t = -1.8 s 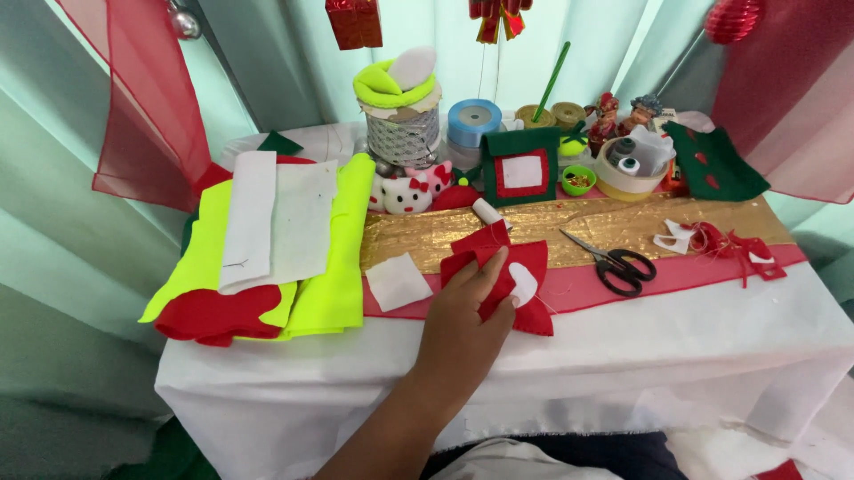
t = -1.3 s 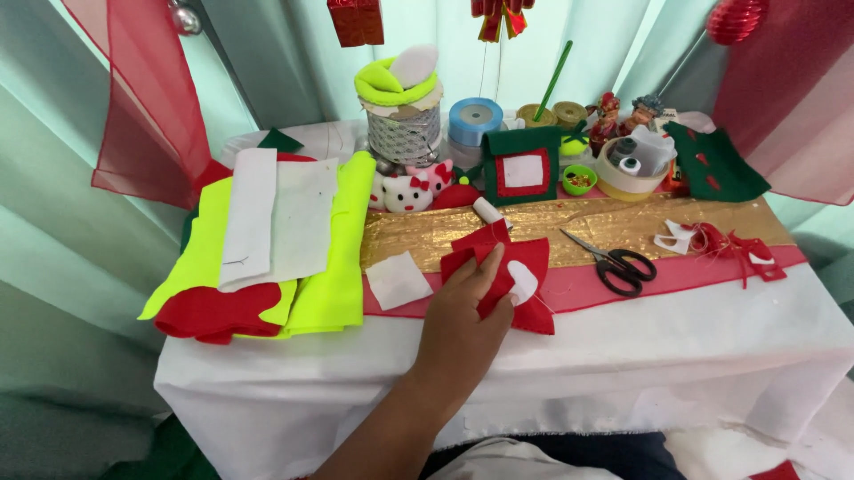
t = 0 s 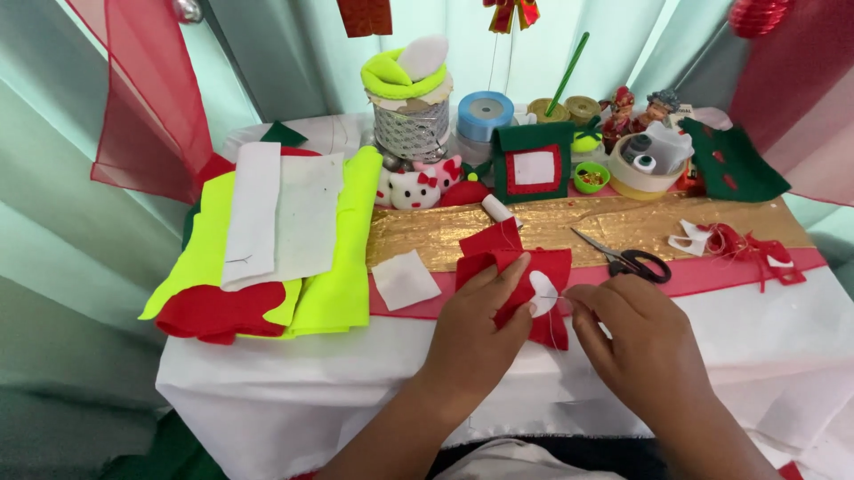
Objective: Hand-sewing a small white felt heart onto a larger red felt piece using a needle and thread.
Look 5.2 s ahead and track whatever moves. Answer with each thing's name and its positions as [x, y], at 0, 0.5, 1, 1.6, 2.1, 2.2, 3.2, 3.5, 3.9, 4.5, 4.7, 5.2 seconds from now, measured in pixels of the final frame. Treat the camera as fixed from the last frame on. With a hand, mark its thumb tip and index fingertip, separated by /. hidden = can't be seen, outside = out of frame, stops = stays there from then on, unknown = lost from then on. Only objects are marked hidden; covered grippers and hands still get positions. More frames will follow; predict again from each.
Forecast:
small white felt heart: [543, 292] [542, 292] [542, 294] [543, 298] [547, 298] [548, 298] [547, 304] [548, 309] stops
left hand: [528, 303]/[526, 254] [527, 304]/[525, 255] [528, 305]/[527, 255] [532, 313]/[536, 259] stops
right hand: [578, 306]/[570, 296] [575, 306]/[569, 295] [569, 306]/[562, 295] [570, 307]/[552, 294] [573, 287]/[558, 295] [569, 283]/[558, 296] [562, 280]/[554, 298] [560, 281]/[557, 299] [554, 297]/[553, 307] [560, 302]/[551, 314] [560, 297]/[549, 282] [576, 311]/[557, 292]

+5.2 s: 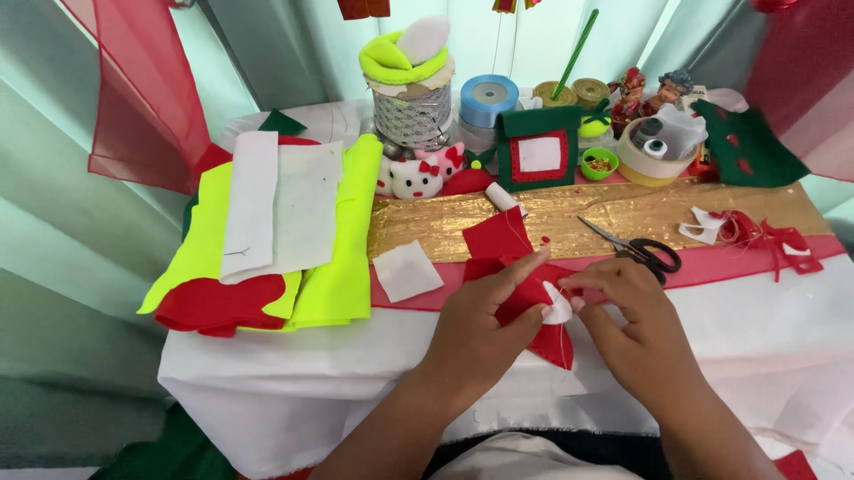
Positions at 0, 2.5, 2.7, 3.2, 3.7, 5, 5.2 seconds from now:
small white felt heart: [556, 304] [549, 289] stops
sewing needle with white thread: [564, 300] hidden [570, 332] [548, 307] stops

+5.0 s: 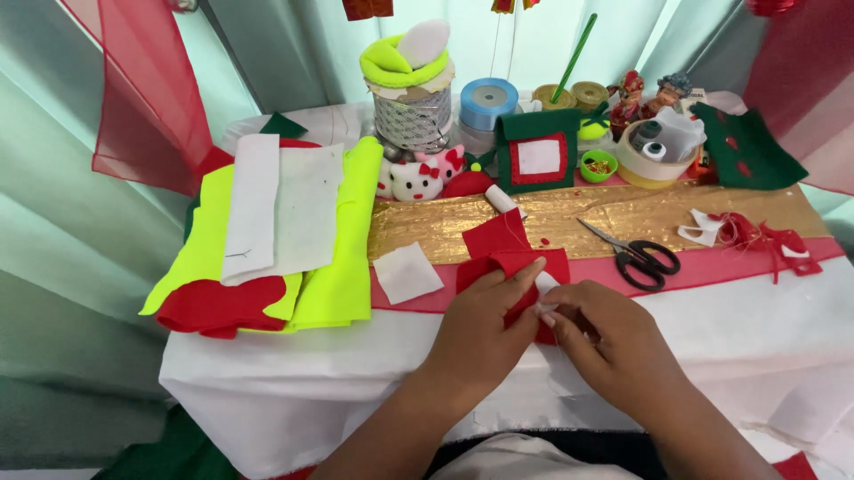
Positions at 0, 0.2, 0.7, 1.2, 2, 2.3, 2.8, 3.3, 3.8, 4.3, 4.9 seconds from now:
large red felt piece: [523, 293] [523, 292] [526, 293] [527, 292] [532, 297] [532, 299] [530, 301] [524, 293] [525, 295] [532, 301] [536, 306]
small white felt heart: [546, 287] [547, 289] [549, 288] [552, 292] [555, 299] [555, 301] [555, 302] [548, 292] [551, 294] [556, 302] [560, 308]
sewing needle with white thread: [540, 309] [546, 308] [544, 303] [560, 300] [557, 279] [561, 279] [562, 280] [560, 300] [564, 292] stops
left hand: [534, 309]/[541, 258] [533, 308]/[540, 256] [540, 310]/[546, 258] [538, 310]/[545, 256] [535, 309]/[542, 262] [535, 311]/[543, 263] [536, 312]/[544, 263] [534, 305]/[534, 253] [536, 310]/[539, 255] [535, 314]/[548, 262] [539, 320]/[556, 271]
right hand: [554, 319]/[542, 305] [559, 312]/[548, 309] [564, 309]/[545, 291] [574, 298]/[565, 294] [563, 269]/[554, 278] [568, 267]/[557, 276] [567, 270]/[558, 282] [568, 301]/[570, 302] [583, 282]/[573, 292] [573, 271]/[561, 286] [574, 275]/[567, 291]

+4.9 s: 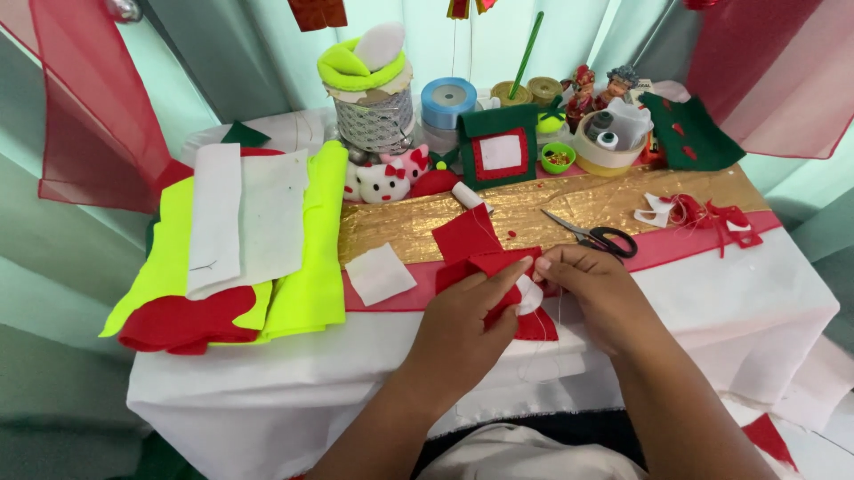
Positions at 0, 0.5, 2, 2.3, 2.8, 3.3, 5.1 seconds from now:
small white felt heart: [528, 295] [530, 296] [527, 291] [524, 286] [526, 291] [530, 295] [519, 280]
sewing needle with white thread: [534, 276] [533, 280] [532, 294] [523, 306] [526, 311] [523, 317] hidden
left hand: [509, 308]/[522, 260] [515, 307]/[525, 262] [518, 303]/[519, 258] [519, 302]/[523, 256] [520, 304]/[528, 267] [517, 309]/[532, 271] [507, 295]/[502, 246]
right hand: [540, 262]/[536, 278] [538, 267]/[536, 284] [538, 293]/[532, 290] [530, 313]/[524, 310] [535, 312]/[531, 317] [531, 333]/[528, 332] unknown

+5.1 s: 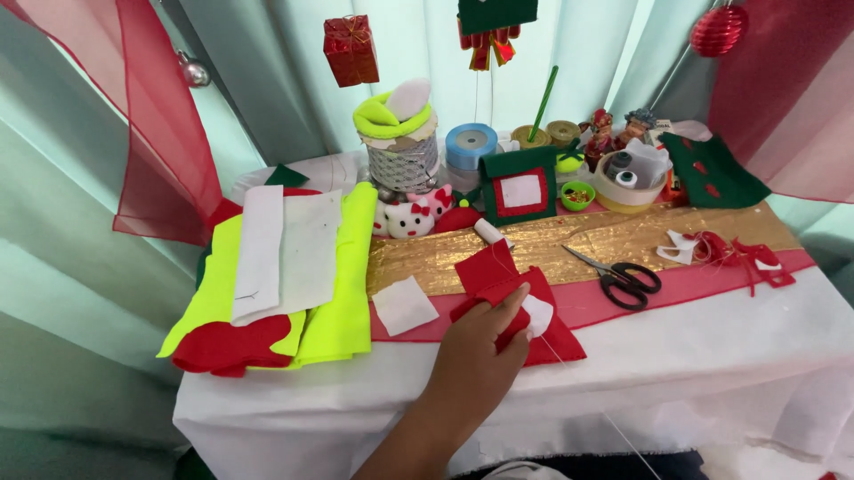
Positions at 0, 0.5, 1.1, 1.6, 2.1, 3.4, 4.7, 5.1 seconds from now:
sewing needle with white thread: hidden hidden [611, 419] [542, 337] [537, 370] [545, 334] [536, 325] [535, 319]

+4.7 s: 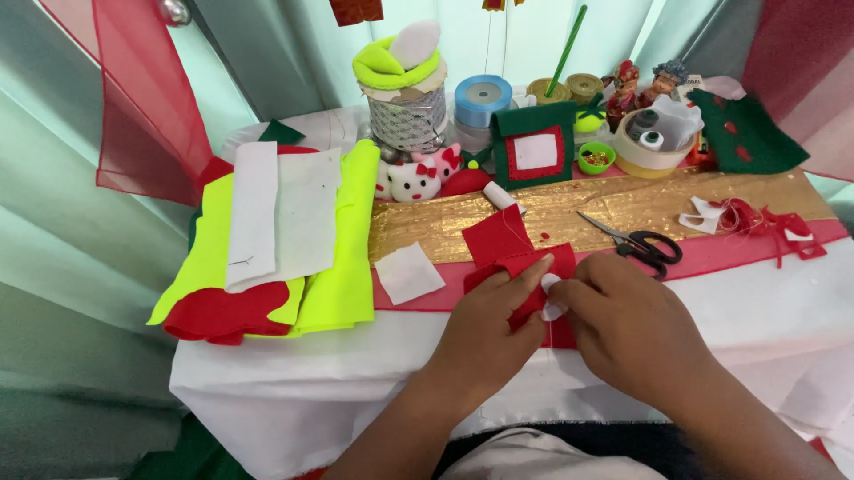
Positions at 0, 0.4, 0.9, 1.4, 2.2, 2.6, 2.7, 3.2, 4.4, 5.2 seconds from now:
sewing needle with white thread: [548, 297] [548, 291] [551, 292] [551, 294] [552, 305] [558, 305] [560, 307] [546, 322] [530, 354] hidden
left hand: [540, 315]/[546, 257] [541, 315]/[544, 256] [539, 314]/[542, 254] [537, 315]/[543, 253] [541, 314]/[548, 255] [543, 313]/[549, 255] [542, 314]/[549, 255] [541, 311]/[546, 254] [527, 305]/[542, 256] [529, 292]/[522, 238]
right hand: [580, 311]/[554, 291] [569, 296]/[558, 306] [565, 300]/[551, 292] [565, 297]/[549, 292] [570, 298]/[549, 300] [570, 308]/[560, 282] [573, 313]/[562, 283] [561, 326]/[552, 321] [527, 367]/[531, 371] outside

